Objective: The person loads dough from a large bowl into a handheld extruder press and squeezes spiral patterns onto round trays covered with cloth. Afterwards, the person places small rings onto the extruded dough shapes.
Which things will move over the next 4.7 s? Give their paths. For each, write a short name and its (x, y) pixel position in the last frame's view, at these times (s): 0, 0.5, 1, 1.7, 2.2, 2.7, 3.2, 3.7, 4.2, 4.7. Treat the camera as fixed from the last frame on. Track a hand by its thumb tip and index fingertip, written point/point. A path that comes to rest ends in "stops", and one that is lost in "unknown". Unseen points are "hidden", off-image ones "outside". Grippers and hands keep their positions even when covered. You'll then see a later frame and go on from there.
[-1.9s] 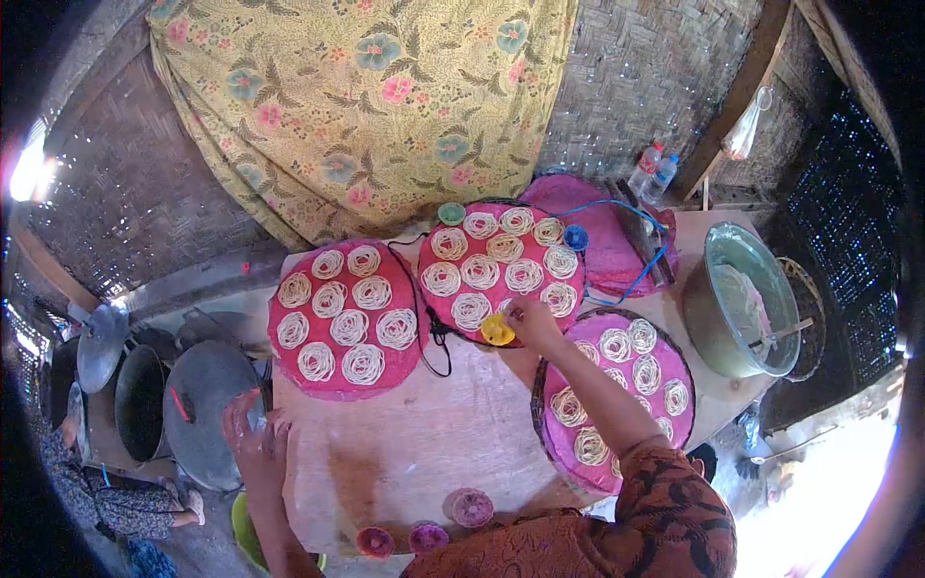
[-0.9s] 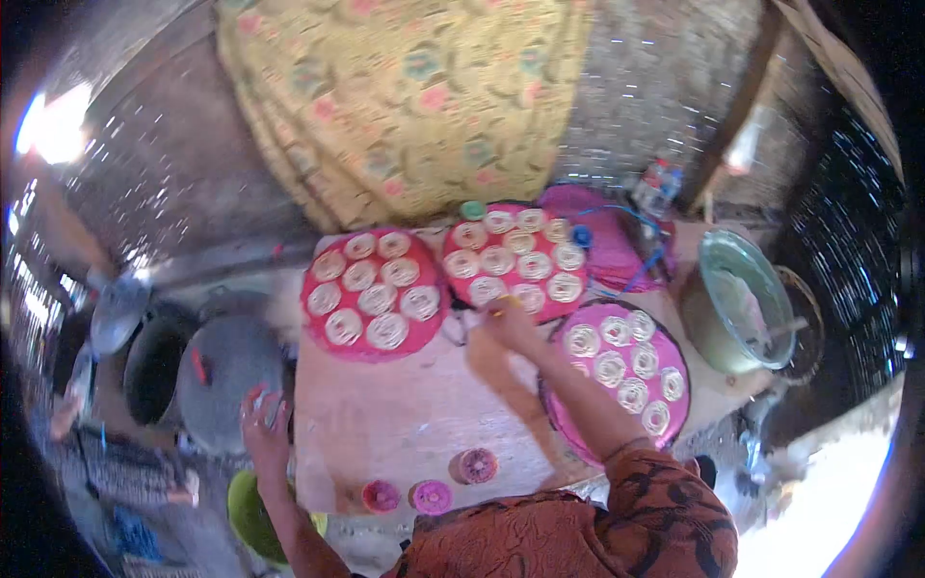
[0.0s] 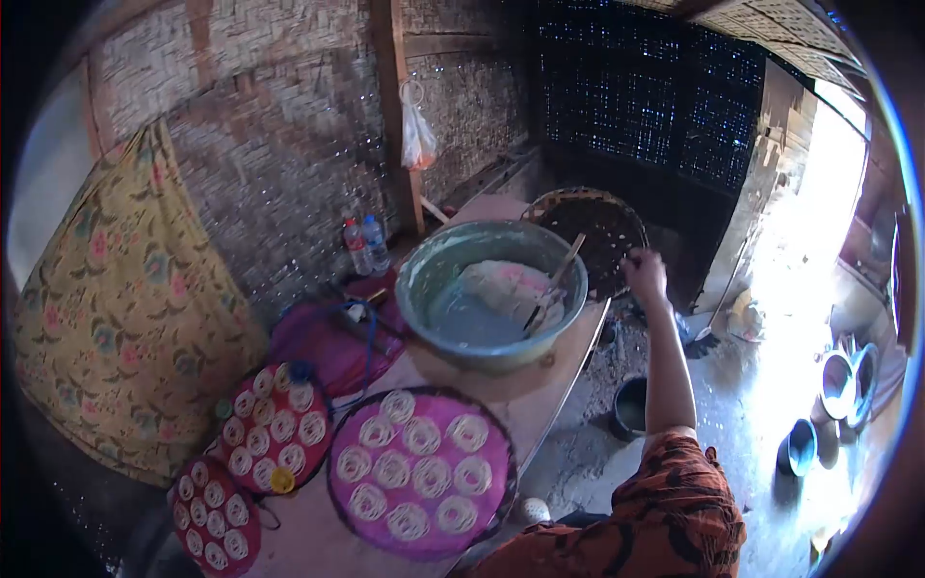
dark woven bamboo tray: (593, 238) (610, 209) (629, 175) (398, 273) (222, 458) (219, 458) (201, 461) (157, 485) stops
red cloth with dough spirals: (214, 516) (214, 516) (214, 516) (214, 516) (214, 516) (214, 516) (214, 516) (213, 520) (213, 522) (196, 531)

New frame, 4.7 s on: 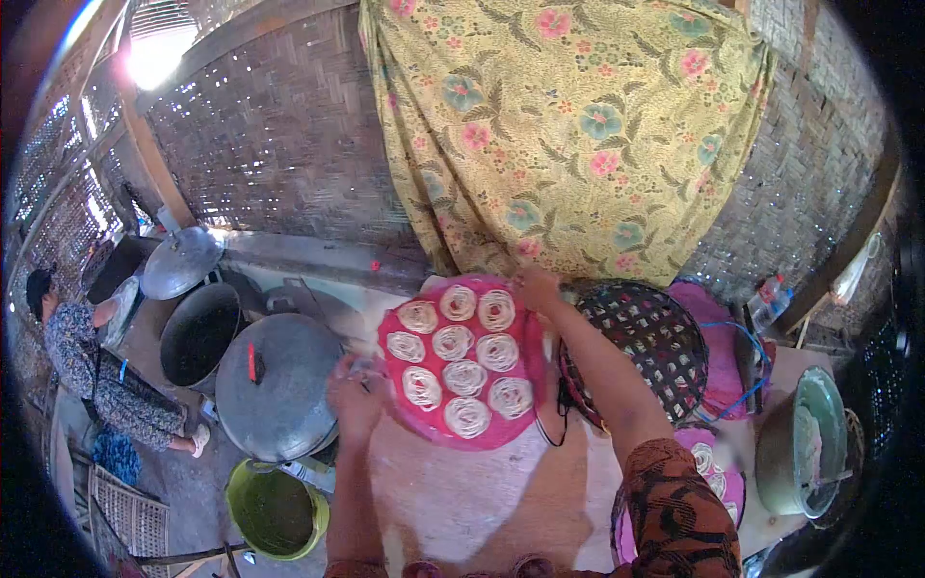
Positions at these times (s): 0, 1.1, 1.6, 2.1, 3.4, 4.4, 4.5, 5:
red cloth with dough spirals: (460, 361) (653, 349) (639, 351) stops
small orange cup: hidden hidden hidden hidden (524, 570) (656, 418) stops
small green cup: hidden hidden hidden hidden (533, 568) (629, 314) (621, 302) (592, 295)
small pale pink cup: (532, 569) (532, 569) (532, 569) (532, 569) (541, 557) (637, 308) (628, 297) (617, 286)
left hand: (380, 382)/(376, 379) (591, 331)/(585, 329) (567, 347)/(562, 345) (563, 354)/(551, 338) (373, 464)/(374, 461) stops
right hand: (511, 285)/(516, 283) (715, 290)/(720, 291) (705, 306)/(709, 305) (700, 332)/(700, 323) (548, 554)/(538, 547) (641, 307)/(647, 307) (627, 295)/(634, 295) (626, 286)/(627, 285)

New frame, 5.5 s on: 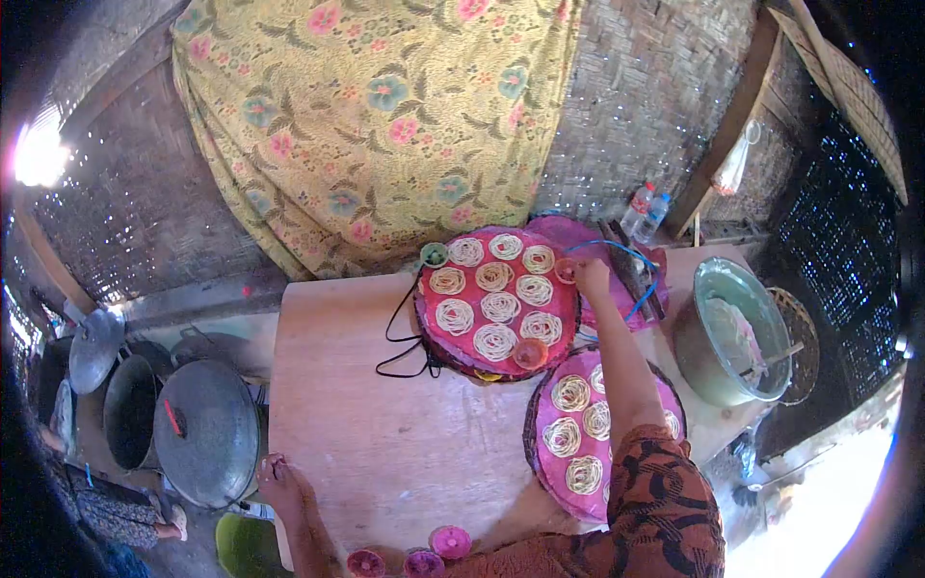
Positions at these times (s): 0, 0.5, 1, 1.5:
right hand: (576, 265)/(580, 269) (747, 324)/(747, 317) unknown

